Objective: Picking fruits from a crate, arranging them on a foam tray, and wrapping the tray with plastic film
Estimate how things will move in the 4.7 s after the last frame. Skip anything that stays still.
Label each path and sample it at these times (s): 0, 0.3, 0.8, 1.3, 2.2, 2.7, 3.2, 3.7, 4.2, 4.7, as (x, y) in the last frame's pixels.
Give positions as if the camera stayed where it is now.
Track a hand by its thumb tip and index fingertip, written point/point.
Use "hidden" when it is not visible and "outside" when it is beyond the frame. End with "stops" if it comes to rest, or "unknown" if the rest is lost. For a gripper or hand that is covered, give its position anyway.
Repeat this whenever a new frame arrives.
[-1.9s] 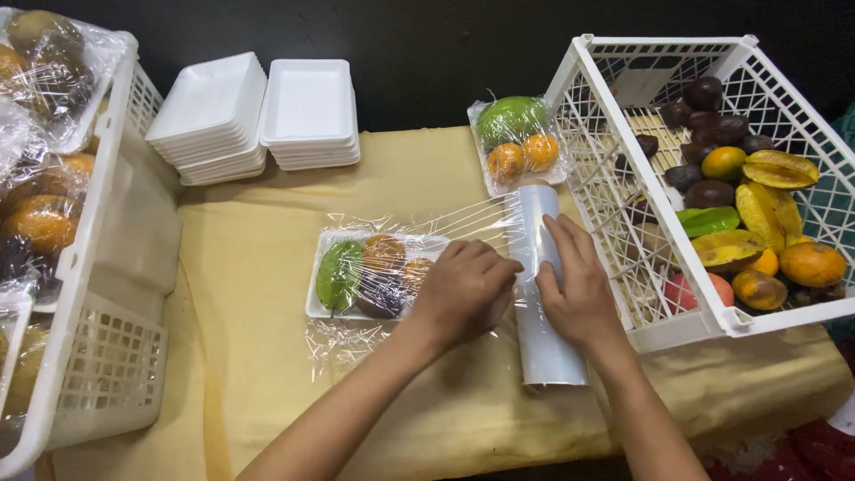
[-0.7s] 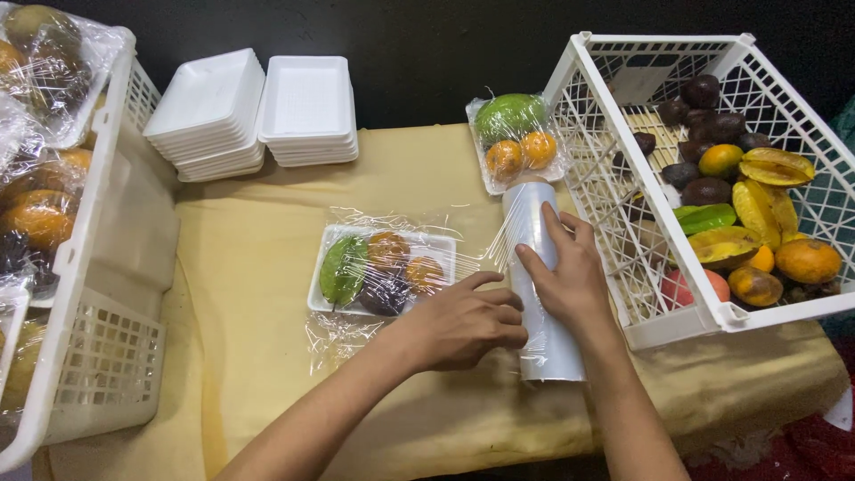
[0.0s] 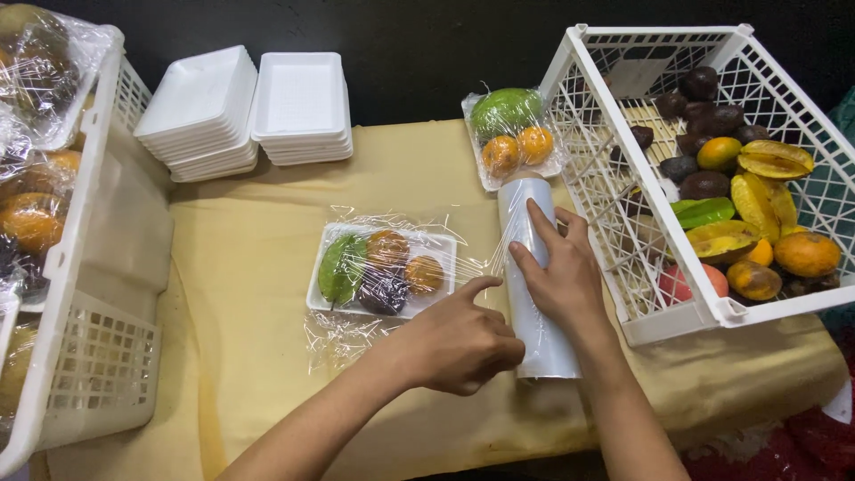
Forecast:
roll of plastic film: (538, 279) (540, 280) (544, 279) (547, 280) (548, 279) (550, 280) (549, 279) (548, 281) (577, 283) (586, 282)
left hand: (502, 364)/(496, 361) (516, 365)/(515, 366) (504, 368)/(529, 332) (508, 253)/(512, 259) (521, 241)/(521, 243) (506, 218)/(510, 215) (514, 201)/(512, 215) (483, 174)/(486, 179) (522, 185)/(530, 168) (470, 198)/(461, 205)
right hand: (516, 246)/(531, 202) (517, 245)/(533, 202) (539, 232)/(543, 200) (542, 235)/(545, 199) (546, 234)/(545, 198) (548, 233)/(548, 198) (550, 232)/(548, 196) (552, 235)/(551, 198) (591, 254)/(579, 212) (578, 265)/(577, 223)

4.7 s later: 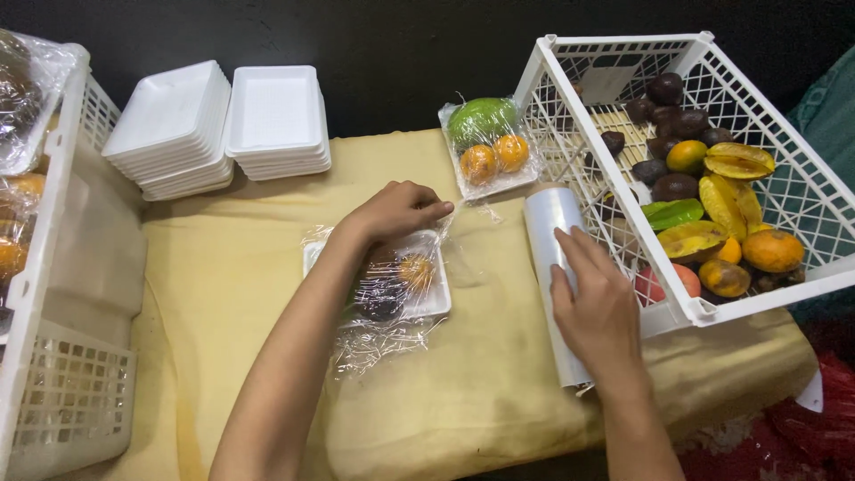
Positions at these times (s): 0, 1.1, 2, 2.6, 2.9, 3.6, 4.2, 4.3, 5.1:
foam tray of fruit in plastic film: (381, 277) (381, 277) (389, 298) (387, 296) (391, 299) (389, 301) (384, 301) stops
left hand: (451, 209)/(442, 216) (460, 218)/(446, 219) (447, 198)/(444, 187) (449, 200)/(417, 173) (418, 212)/(435, 180) (429, 212)/(430, 232) (425, 208)/(424, 233) (425, 208)/(426, 234) (418, 190)/(406, 181)
right hand: (558, 272)/(556, 231) (487, 289)/(492, 293) (476, 291)/(483, 291) (473, 290)/(484, 283) (477, 286)/(492, 276) (499, 306)/(509, 250) (511, 299)/(504, 230) (532, 301)/(524, 226) (422, 299)/(456, 239)

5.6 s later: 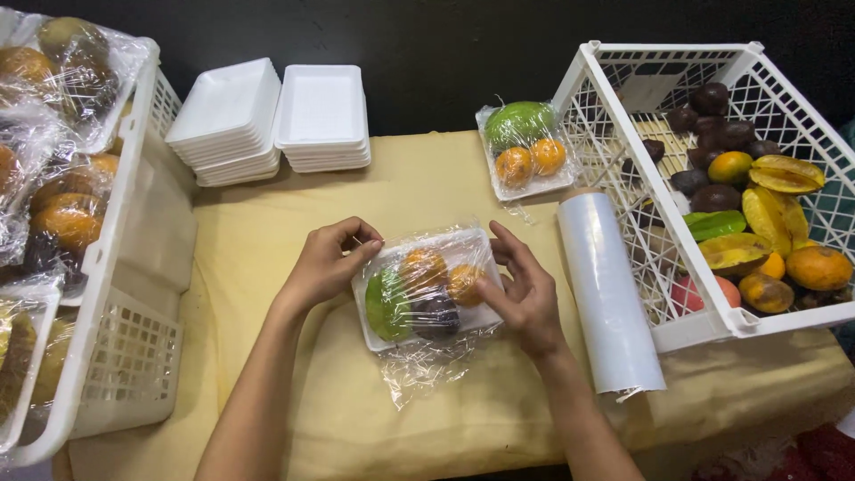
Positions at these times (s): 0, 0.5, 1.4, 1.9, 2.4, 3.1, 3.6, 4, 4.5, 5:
foam tray of fruit in plastic film: (429, 289) (431, 290) (431, 298) (433, 306) (430, 305) (444, 215) (428, 266) (437, 285) (445, 269) (441, 274)
left hand: (375, 247)/(378, 240) (384, 240)/(388, 237) (382, 251)/(407, 257) (399, 242)/(420, 251) (415, 208)/(429, 213) (398, 257)/(352, 222) (380, 245)/(383, 224) (414, 266)/(411, 251) (406, 253)/(402, 259) (410, 258)/(404, 248)
right hand: (476, 282)/(495, 226) (473, 229)/(469, 233) (487, 251)/(457, 250) (440, 294)/(461, 272) (437, 322)/(431, 227) (479, 229)/(527, 184) (482, 227)/(490, 186) (487, 229)/(485, 229) (490, 239)/(481, 246) (494, 238)/(488, 234)

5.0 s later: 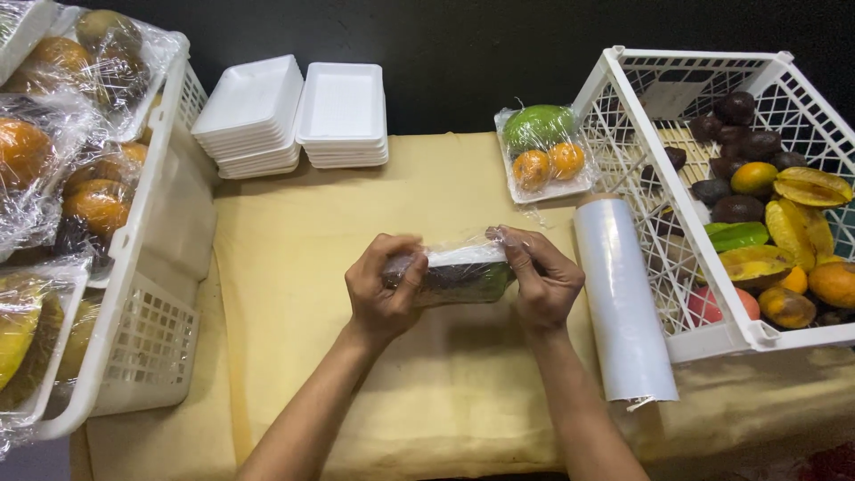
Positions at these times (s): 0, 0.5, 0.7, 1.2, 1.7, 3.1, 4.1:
foam tray of fruit in plastic film: (454, 273) (454, 275) (455, 277) (450, 276) (459, 275) (444, 194) (445, 159)
left hand: (424, 255)/(418, 245) (410, 254)/(431, 256) (418, 258)/(433, 258) (416, 256)/(435, 253) (431, 268)/(456, 250) (395, 246)/(380, 199) (420, 187)/(411, 163)
right hand: (509, 239)/(502, 234) (507, 244)/(480, 250) (508, 252)/(481, 250) (482, 266)/(472, 246) (479, 263)/(470, 250) (519, 173)/(502, 181) (482, 193)/(494, 174)

